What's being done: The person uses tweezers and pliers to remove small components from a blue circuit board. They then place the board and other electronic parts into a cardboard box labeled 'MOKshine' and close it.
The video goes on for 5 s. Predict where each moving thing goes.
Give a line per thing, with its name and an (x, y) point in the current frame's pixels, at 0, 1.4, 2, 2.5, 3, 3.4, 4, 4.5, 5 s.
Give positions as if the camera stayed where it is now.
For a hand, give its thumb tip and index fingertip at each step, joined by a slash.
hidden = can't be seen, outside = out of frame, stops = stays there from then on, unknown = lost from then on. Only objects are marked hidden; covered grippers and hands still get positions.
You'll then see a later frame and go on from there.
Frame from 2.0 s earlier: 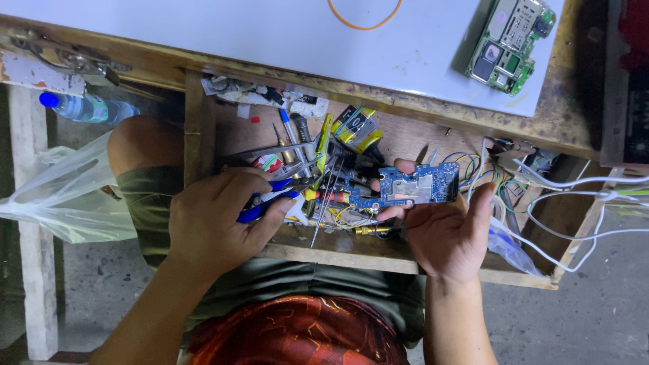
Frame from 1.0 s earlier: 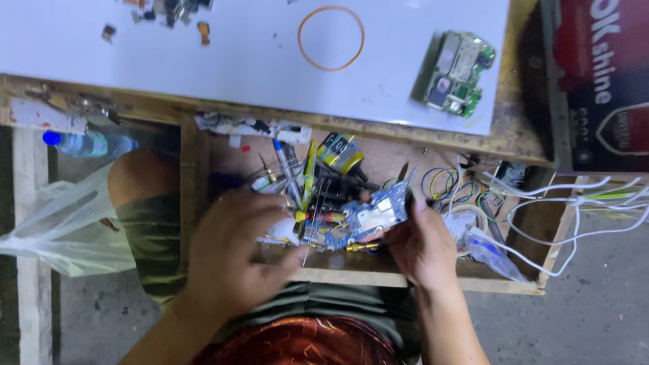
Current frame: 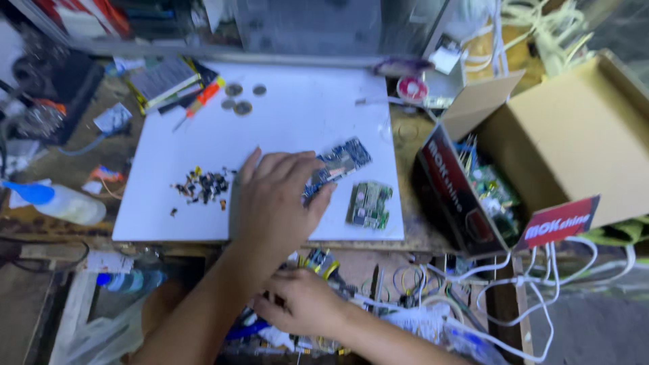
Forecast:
blue circuit board: (333, 167) (313, 170) stops
green circuit board with pink sticker: (370, 205) (353, 142) (351, 158) (356, 163) (355, 162) (359, 165) (371, 174) (370, 170) (412, 157)
left hand: (332, 190)/(319, 163) (347, 167)/(349, 104) (348, 161)/(344, 93) (348, 176)/(351, 104) (347, 169)/(344, 97) (349, 156)/(345, 147) (341, 163)/(352, 134) (343, 164)/(350, 132) (360, 162)/(363, 133)
right hand: (256, 304)/(260, 295) (375, 168)/(380, 147) (373, 150)/(367, 148) (379, 160)/(372, 157) (380, 160)/(375, 155) (389, 155)/(376, 162) (395, 149)/(378, 152) (409, 148)/(370, 144) (435, 163)/(379, 152)

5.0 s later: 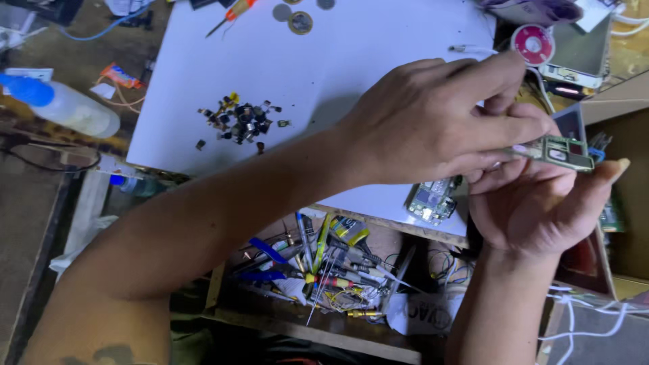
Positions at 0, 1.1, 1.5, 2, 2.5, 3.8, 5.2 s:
green circuit board with pink sticker: (550, 153) (510, 170) (468, 146) (480, 168) (474, 194) (463, 209) (453, 225)
metal tweezers: hidden hidden (303, 261) (324, 302) (410, 292) (406, 326) (298, 197)
left hand: (509, 165)/(556, 133) (290, 269)/(287, 247) (295, 248)/(299, 233) (346, 278)/(360, 261) (463, 256)/(473, 260) (440, 282)/(460, 273) (322, 198)/(369, 209)
right hand: (604, 181)/(508, 137) (566, 174)/(494, 134) (487, 141)/(451, 119) (538, 156)/(470, 139) (529, 163)/(466, 174) (514, 196)/(464, 181) (504, 215)/(434, 185)

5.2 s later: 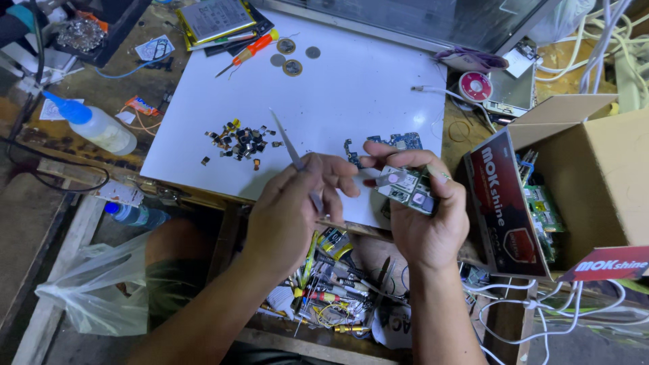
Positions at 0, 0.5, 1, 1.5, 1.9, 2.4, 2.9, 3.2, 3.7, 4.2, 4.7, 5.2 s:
green circuit board with pink sticker: (409, 189) (423, 181) (454, 170) (447, 163) (446, 164) (444, 163) (444, 164) (442, 164) (446, 159) (439, 165) (357, 246) (362, 239)
blue-handled pliers: hidden hidden hidden hidden hidden hidden (269, 280) (269, 280) (272, 258) (267, 269) stops
metal tweezers: (296, 162) (281, 210) (271, 244) (281, 241) (266, 242) (256, 244) (244, 245) (251, 235) (279, 242) (260, 250) (239, 259) (218, 269)
left hand: (313, 164)/(348, 176) (317, 245)/(317, 251) (290, 237)/(290, 230) (297, 234)/(293, 226) (287, 234)/(285, 234) (288, 249)/(284, 245) (225, 221)/(245, 237) (261, 237)/(275, 232) (279, 253)/(272, 220) (227, 241)/(214, 222) (227, 238)/(217, 229) (230, 255)/(223, 247)
right hand: (442, 176)/(395, 161) (464, 170)/(416, 158) (495, 165)/(455, 149) (486, 160)/(449, 142) (484, 159)/(444, 142) (483, 159)/(444, 142) (482, 158)/(443, 140) (479, 159)/(441, 142) (486, 155)/(447, 137) (478, 155)/(437, 143) (365, 247)/(340, 235) (389, 219)/(331, 204)

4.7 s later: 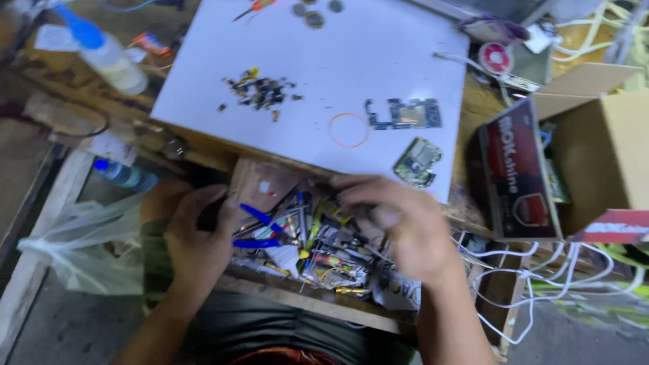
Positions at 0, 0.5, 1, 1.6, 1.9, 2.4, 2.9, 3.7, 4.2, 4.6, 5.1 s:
green circuit board with pink sticker: (375, 211) (382, 204) (358, 178) (357, 177) (351, 174) (349, 172) (353, 169) (357, 184) (404, 244) (437, 159) (436, 151)
metal tweezers: (242, 225) (220, 234) hidden hidden hidden hidden hidden hidden hidden hidden hidden
left hand: (228, 203)/(218, 193) (233, 221)/(225, 212) (260, 243)/(242, 210) (255, 254)/(245, 233) (252, 256)/(244, 241) (251, 255)/(243, 239) (250, 254)/(241, 239) (295, 239)/(271, 195) (382, 261)/(397, 219) (419, 183)/(439, 144) (420, 173)/(453, 131)
right hand: (384, 212)/(356, 201) (412, 184)/(350, 167) (396, 145)/(329, 153) (392, 150)/(334, 160) (385, 150)/(327, 161) (385, 143)/(327, 157) (390, 137)/(335, 153) (389, 204)/(346, 158) (423, 281)/(416, 228) (457, 220)/(476, 197) (451, 204)/(460, 195)

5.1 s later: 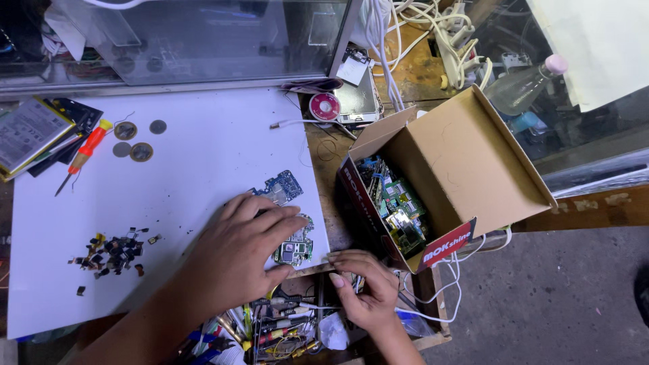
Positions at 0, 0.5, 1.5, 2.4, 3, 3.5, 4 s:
blue circuit board: (278, 190) (278, 190) (278, 190) (278, 190) (273, 190) (300, 186) (275, 229)
green circuit board with pink sticker: (293, 246) (293, 247) (269, 352) (247, 343) (249, 331) (238, 340) (248, 312)
left hand: (289, 274)/(300, 221) (293, 273)/(301, 224) outside/(253, 353) (234, 358)/(225, 359) (241, 348)/(232, 345) (239, 360)/(215, 354) (241, 359)/(210, 341)
right hand: (337, 275)/(340, 265) (340, 276)/(343, 268) (295, 354)/(264, 335) (273, 325)/(262, 331) (285, 223)/(270, 182) (286, 219)/(296, 207) (287, 258)/(261, 254)

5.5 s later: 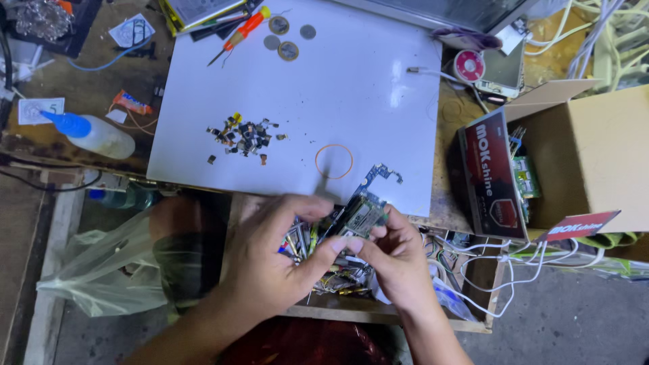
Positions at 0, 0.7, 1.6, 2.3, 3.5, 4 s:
blue circuit board: (363, 199) (355, 288) hidden hidden hidden hidden
green circuit board with pink sticker: (360, 220) (340, 309) (368, 283) (370, 265) (387, 262) (428, 228)
orange rubber band: (334, 161) (334, 161) (334, 161) hidden (370, 282) (373, 250)
left hand: (341, 243)/(326, 215) (323, 308)/(320, 298) (334, 190)/(332, 175) (312, 254)/(327, 223) (340, 308)/(340, 299) (241, 277)/(275, 277)
right hand: (354, 244)/(359, 208) (416, 301)/(360, 282) (374, 288)/(361, 281) (377, 272)/(367, 253) (401, 274)/(390, 253) (443, 245)/(425, 230)

